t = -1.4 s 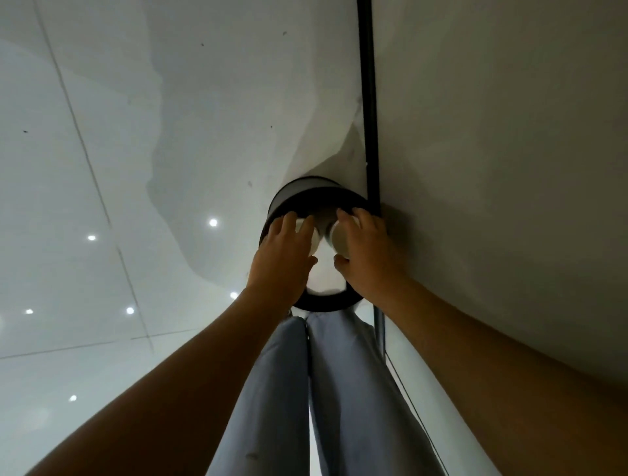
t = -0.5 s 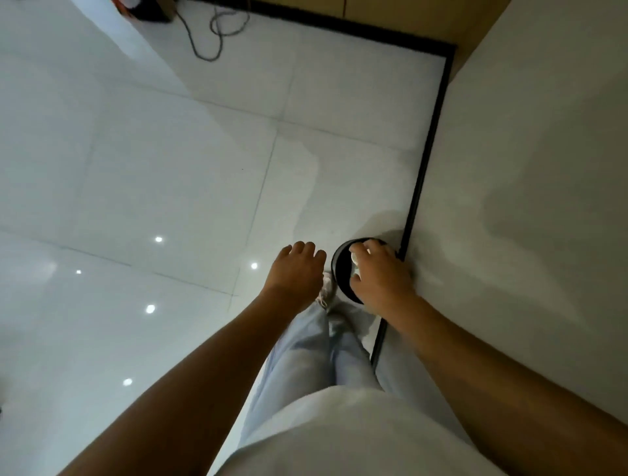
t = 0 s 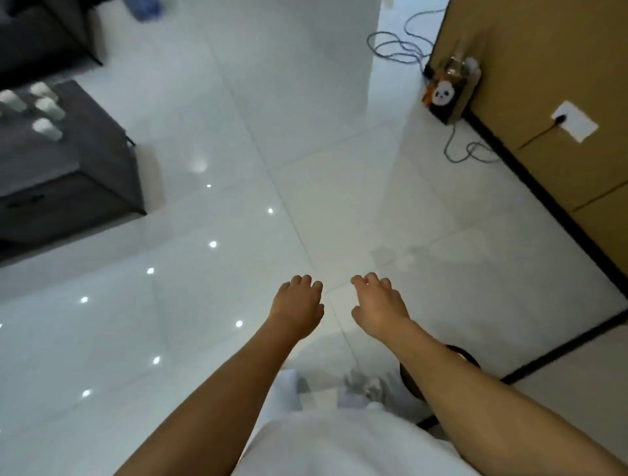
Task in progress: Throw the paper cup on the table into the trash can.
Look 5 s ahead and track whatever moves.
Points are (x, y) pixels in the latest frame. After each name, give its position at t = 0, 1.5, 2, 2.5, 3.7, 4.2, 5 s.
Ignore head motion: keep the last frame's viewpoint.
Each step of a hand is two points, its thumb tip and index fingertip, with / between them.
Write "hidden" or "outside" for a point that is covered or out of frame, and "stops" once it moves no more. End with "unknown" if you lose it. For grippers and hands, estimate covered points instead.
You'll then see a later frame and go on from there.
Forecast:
left hand: (322, 299)/(316, 284) outside outside outside outside outside outside
right hand: (360, 303)/(354, 279) outside outside outside outside outside outside

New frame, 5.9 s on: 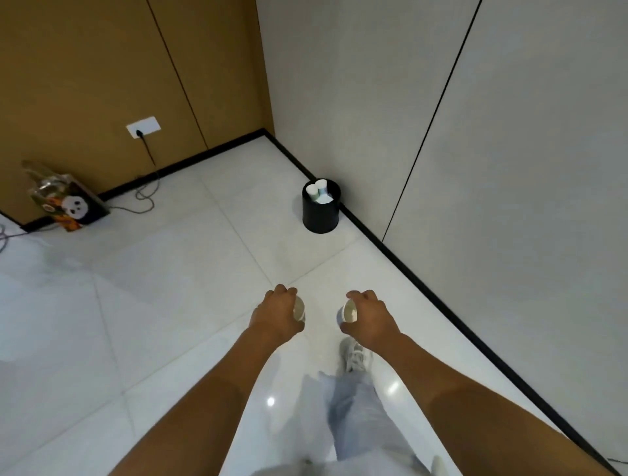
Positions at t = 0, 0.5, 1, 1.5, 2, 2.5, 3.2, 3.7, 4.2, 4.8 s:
white paper cup: (298, 309) (320, 186) (301, 130) (306, 117) (307, 147) (313, 183) (312, 184) (312, 184) hidden hidden
white paper cup: (348, 312) (357, 186) (333, 129) (334, 111) (322, 140) (317, 177) (320, 181) (320, 181) hidden hidden
left hand: (305, 320)/(295, 290) (327, 190)/(313, 178) (305, 132)/(296, 128) (311, 116)/(300, 115) (310, 145)/(300, 144) (316, 182)/(308, 180) (304, 163)/(297, 162) (293, 132)/(284, 135) (294, 177)/(286, 188) (402, 375)/(400, 398)
right hand: (343, 324)/(348, 294) (353, 190)/(356, 176) (327, 132)/(332, 124) (334, 114)/(332, 108) (322, 142)/(321, 138) (319, 179)/(316, 174) (314, 156)/(310, 152) (298, 133)/(288, 131) (293, 165)/(275, 171) (365, 343)/(347, 370)

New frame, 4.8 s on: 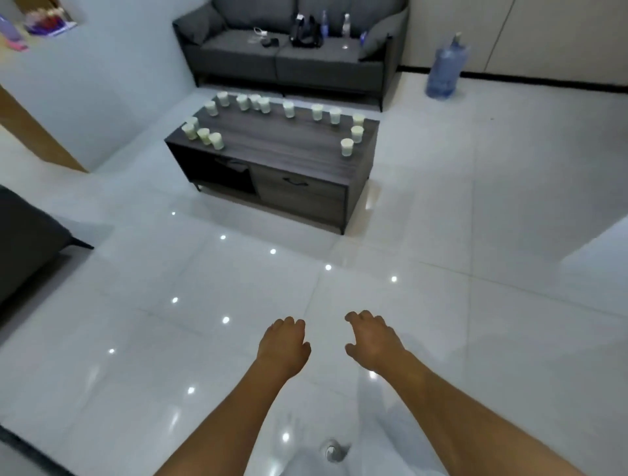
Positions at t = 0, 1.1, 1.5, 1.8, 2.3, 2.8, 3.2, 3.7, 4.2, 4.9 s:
white paper cup: (204, 135) (204, 135) (204, 135) (204, 135) (204, 135) (204, 135) (206, 135) (204, 120) (209, 102) (224, 160)
white paper cup: (217, 140) (217, 140) (217, 140) (217, 140) (217, 140) (217, 140) (213, 141) (215, 123) (213, 115) (209, 189)
left hand: (308, 337)/(301, 325) (198, 158)/(194, 161) (175, 124)/(173, 127) (173, 105)/(172, 109) (180, 101)/(182, 104) (196, 116)/(200, 115) (202, 139)/(211, 134) (199, 121)/(211, 119) (205, 101)/(216, 102) (219, 160)/(235, 164)
right hand: (348, 342)/(348, 316) (227, 151)/(226, 145) (200, 122)/(202, 119) (198, 107)/(200, 106) (196, 103)/(204, 104) (203, 123)/(212, 121) (207, 142)/(214, 138) (211, 123)/(219, 120) (207, 112)/(218, 114) (205, 182)/(217, 190)

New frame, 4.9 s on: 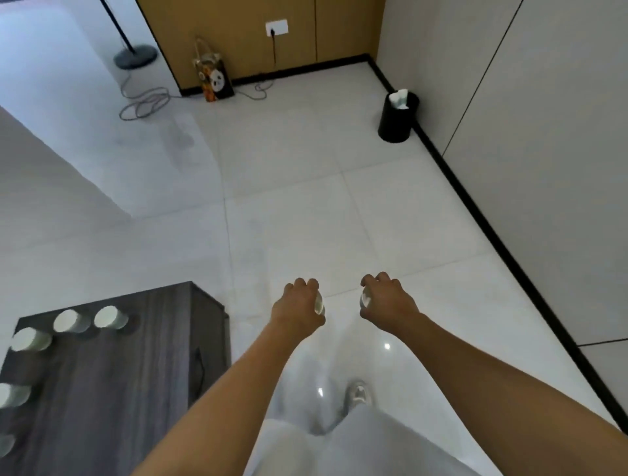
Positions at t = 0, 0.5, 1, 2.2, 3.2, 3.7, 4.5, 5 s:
white paper cup: (318, 303) (368, 167) (391, 83) (424, 4) (398, 69) (399, 93) (400, 42) hidden
white paper cup: (366, 298) (411, 176) (432, 93) (450, 5) (408, 70) (404, 94) hidden hidden
left hand: (322, 309)/(314, 284) (371, 174)/(366, 155) (394, 88)/(390, 79) (427, 7)/(420, 5) (401, 73)/(393, 71) (404, 96)/(394, 92) (394, 44)/(386, 47) (388, 37)/(380, 44)
right hand: (363, 307)/(363, 281) (408, 179)/(411, 164) (429, 94)/(433, 86) (449, 3)/(448, 2) (407, 71)/(406, 68) (405, 96)/(399, 91) (402, 43)/(395, 43) (390, 30)/(378, 34)

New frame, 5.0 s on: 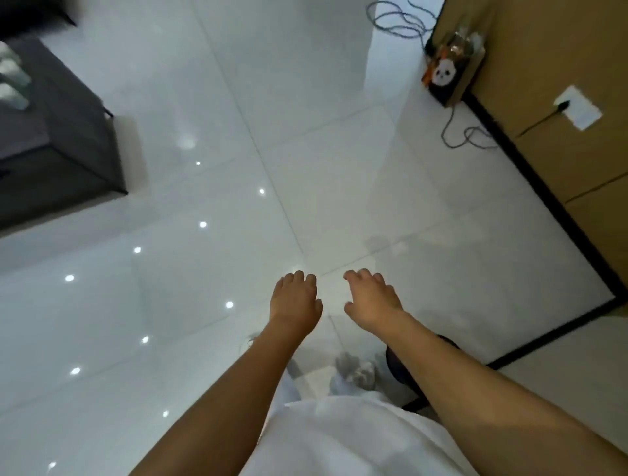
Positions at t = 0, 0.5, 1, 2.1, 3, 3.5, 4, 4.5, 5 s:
left hand: (318, 295)/(310, 280) (26, 324)/(24, 313) outside outside outside outside outside outside outside
right hand: (348, 299)/(347, 272) (62, 305)/(60, 281) outside outside outside outside outside outside outside

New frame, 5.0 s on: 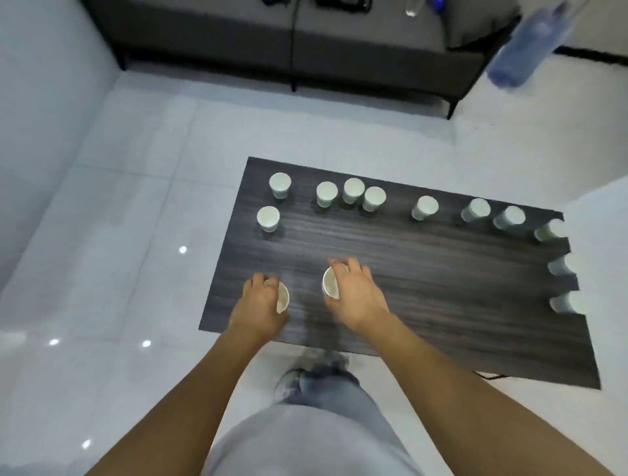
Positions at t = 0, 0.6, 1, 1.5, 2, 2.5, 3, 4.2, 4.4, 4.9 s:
white paper cup: (280, 296) outside outside outside outside hidden outside outside outside outside
white paper cup: (333, 282) outside outside hidden hidden hidden hidden outside outside outside
left hand: (287, 310)/(278, 278) outside outside outside outside unknown
right hand: (326, 291)/(330, 256) outside outside unknown

